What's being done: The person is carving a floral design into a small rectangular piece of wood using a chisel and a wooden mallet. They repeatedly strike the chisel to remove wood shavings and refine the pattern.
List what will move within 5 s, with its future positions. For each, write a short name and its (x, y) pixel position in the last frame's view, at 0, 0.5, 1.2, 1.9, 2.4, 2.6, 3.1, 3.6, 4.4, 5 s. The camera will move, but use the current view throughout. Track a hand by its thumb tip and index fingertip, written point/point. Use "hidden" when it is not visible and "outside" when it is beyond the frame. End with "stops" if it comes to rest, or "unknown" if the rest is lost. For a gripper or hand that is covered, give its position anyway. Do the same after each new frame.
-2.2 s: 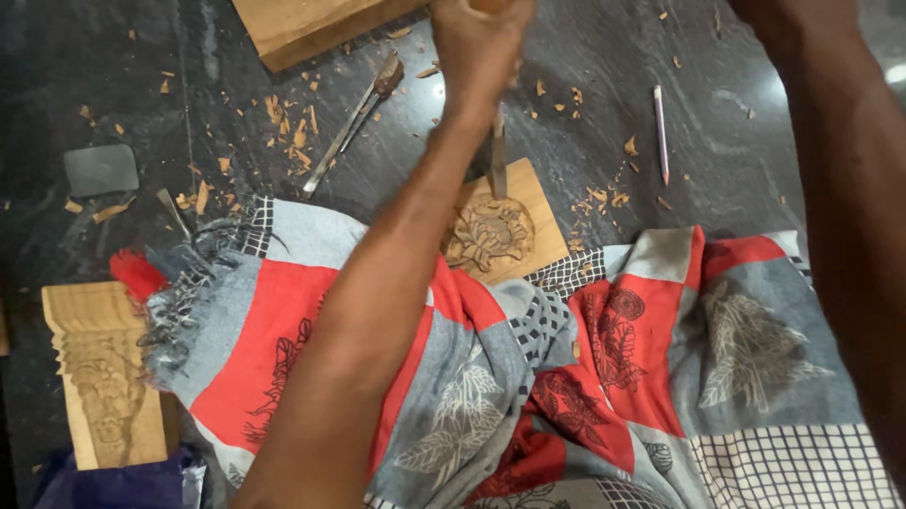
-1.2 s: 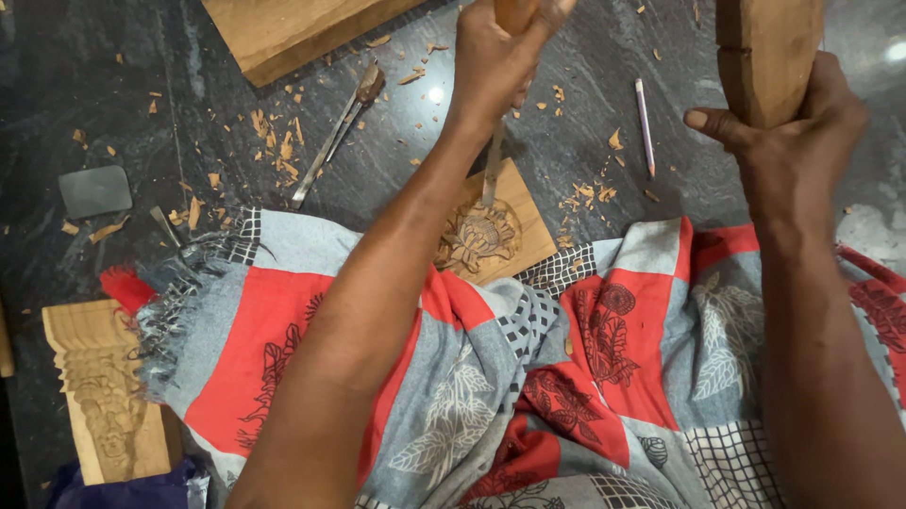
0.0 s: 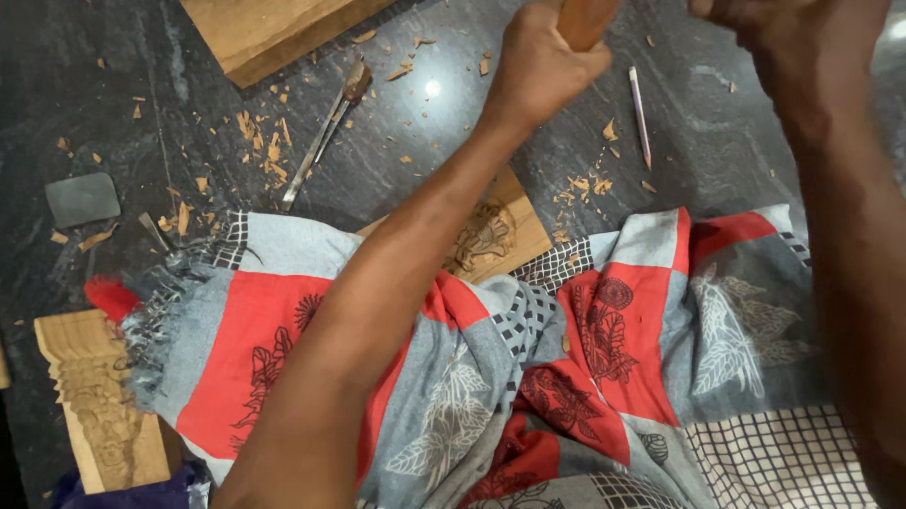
wooden-handled chisel: (542, 88) (547, 89) (534, 85) (511, 88) (508, 89) (506, 93) (500, 122) (414, 49) (475, 79) (476, 80)
wooden block mallet: (781, 31) (780, 13) (721, 8) outside (668, 0) (657, 5) (631, 25) (704, 146) (644, 161) (649, 160)
left hand: (596, 45)/(582, 32) (605, 52)/(595, 27) (594, 49)/(583, 22) (566, 36)/(550, 25) (560, 37)/(547, 17) (557, 41)/(547, 14) (555, 72)/(542, 25) outside outside/(499, 24) outside/(503, 26)
right hand: (698, 17)/outside (700, 45)/(746, 6) (670, 58)/(710, 5) (642, 47)/outside (645, 45)/outside (652, 44)/outside (677, 79)/(718, 5) (649, 194)/(667, 200) (616, 208)/(628, 212) (621, 207)/(631, 206)

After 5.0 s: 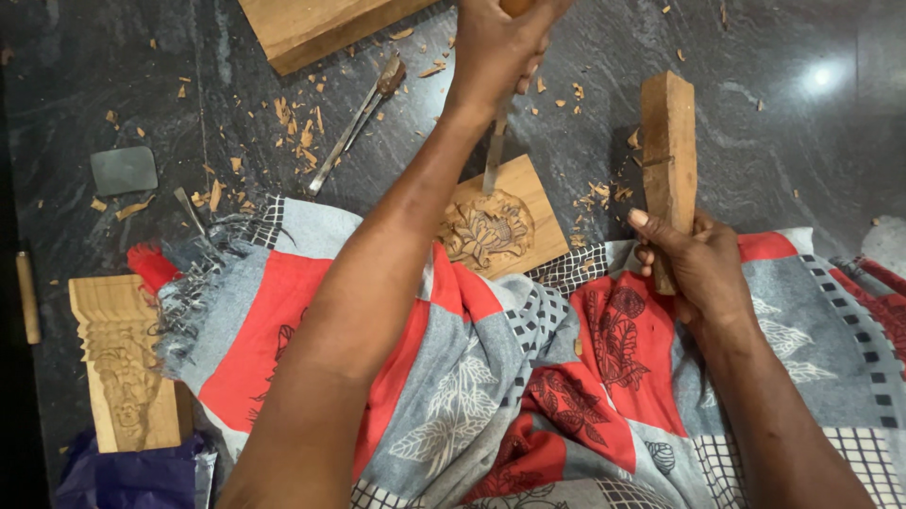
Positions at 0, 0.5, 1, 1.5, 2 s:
wooden-handled chisel: (504, 85) (507, 79) (503, 120) (472, 124) (433, 108)
wooden block mallet: (668, 173) (667, 164) (645, 198) (654, 204) (654, 186)
left hand: outside/(535, 35) outside/(546, 22) (563, 72)/(552, 46) (515, 50)/(503, 39) (421, 9)/(429, 37)
right hand: (637, 216)/(647, 217) (635, 207)/(647, 212) (617, 231)/(626, 234) (620, 246)/(633, 249) (621, 233)/(634, 230)

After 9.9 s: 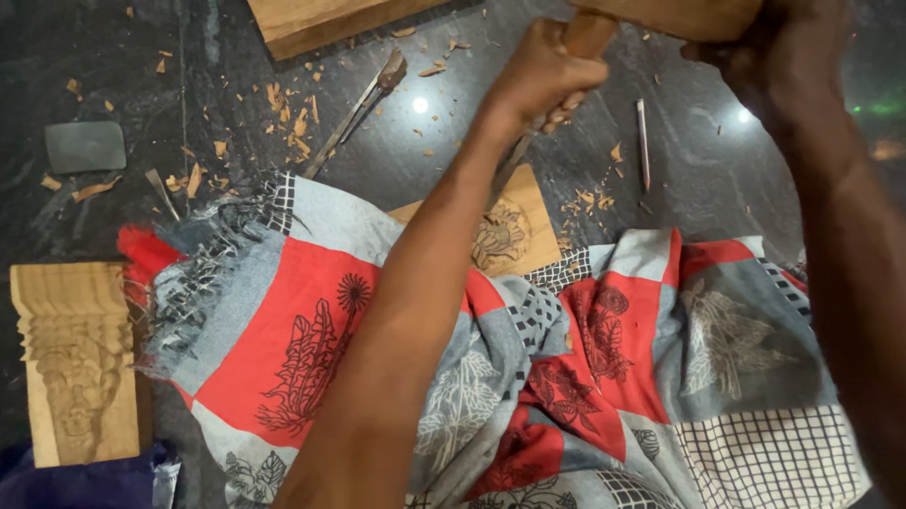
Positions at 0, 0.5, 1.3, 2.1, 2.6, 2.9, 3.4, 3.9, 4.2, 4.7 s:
wooden-handled chisel: (548, 110) (460, 77) (453, 95) (459, 103) (459, 102) (459, 103) (502, 101) (514, 94) (495, 89) (504, 91)
wooden block mallet: (679, 14) (645, 196) (619, 192) (617, 194) (615, 194) (613, 191) (753, 16) (750, 15) stops
left hand: (602, 66)/(586, 73) outside/(484, 3) outside/(462, 23) outside/(473, 36) outside/(470, 33) outside/(474, 36) (551, 33)/(538, 46) (565, 39)/(551, 39) (542, 16)/(526, 36) (551, 31)/(537, 39)
right hand: (690, 53)/outside (620, 245)/(634, 238) (606, 245)/(628, 230) (604, 244)/(624, 233) (604, 245)/(623, 234) (604, 245)/(623, 233) (692, 58)/(725, 34) (665, 20)/outside (701, 24)/(737, 18) (704, 35)/(745, 45)

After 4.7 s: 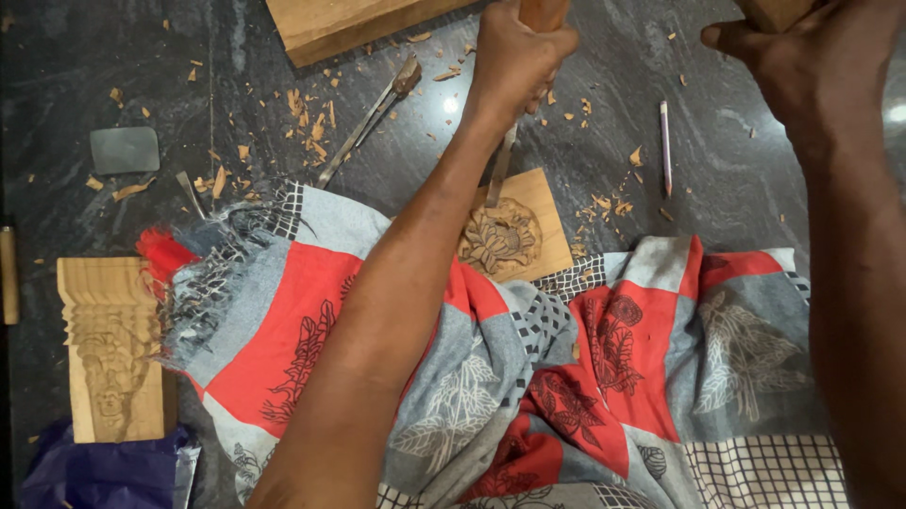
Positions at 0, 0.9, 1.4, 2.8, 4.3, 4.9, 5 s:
wooden-handled chisel: (518, 96) (542, 104) (553, 106) (573, 149) (555, 116) (556, 112) (551, 110)
wooden block mallet: (776, 11) (747, 17) (731, 20) (720, 73) (806, 121) (709, 39) (752, 33)
left hand: (566, 36)/(551, 44) (599, 54)/(585, 57) (614, 61)/(605, 58) (640, 126)/(639, 113) (638, 60)/(618, 32) (615, 66)/(614, 35) (611, 62)/(607, 31)

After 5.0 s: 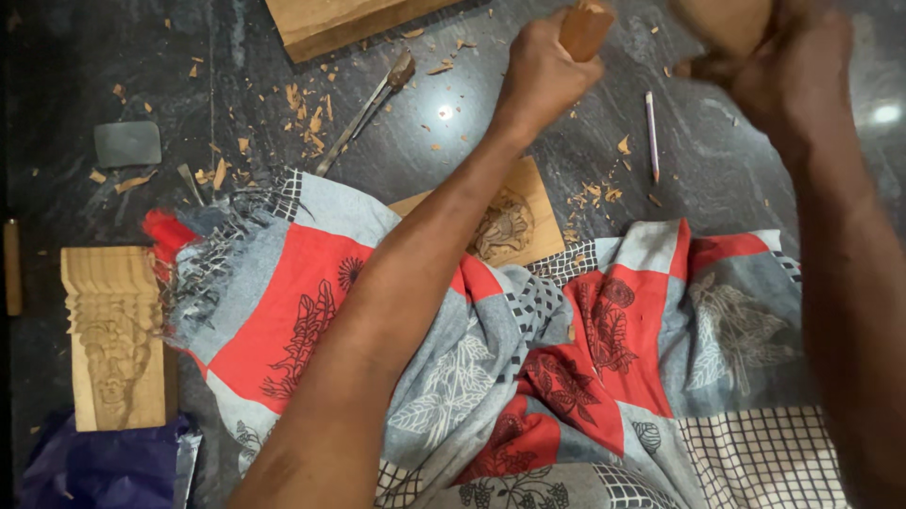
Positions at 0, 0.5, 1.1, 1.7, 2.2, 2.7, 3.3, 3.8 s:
wooden-handled chisel: (541, 105) (520, 100) (458, 115) (441, 130) (436, 113) (433, 92) (437, 171) (437, 171)
wooden block mallet: (725, 23) (686, 18) (605, 209) (582, 203) (575, 201) (574, 202) (568, 199) (565, 198)
left hand: (596, 57)/(591, 29) (562, 49)/(551, 26) (484, 30)/(476, 33) (457, 30)/(450, 39) (446, 17)/(439, 20) (440, 16)/outside (442, 79)/(415, 60) (394, 55)/(371, 70)
right hand: (677, 74)/outside (659, 64)/(698, 9) (593, 264)/(606, 252) (572, 261)/(600, 248) (568, 260)/(595, 235) (569, 259)/(596, 239) (562, 256)/(600, 235) (560, 255)/(599, 235)

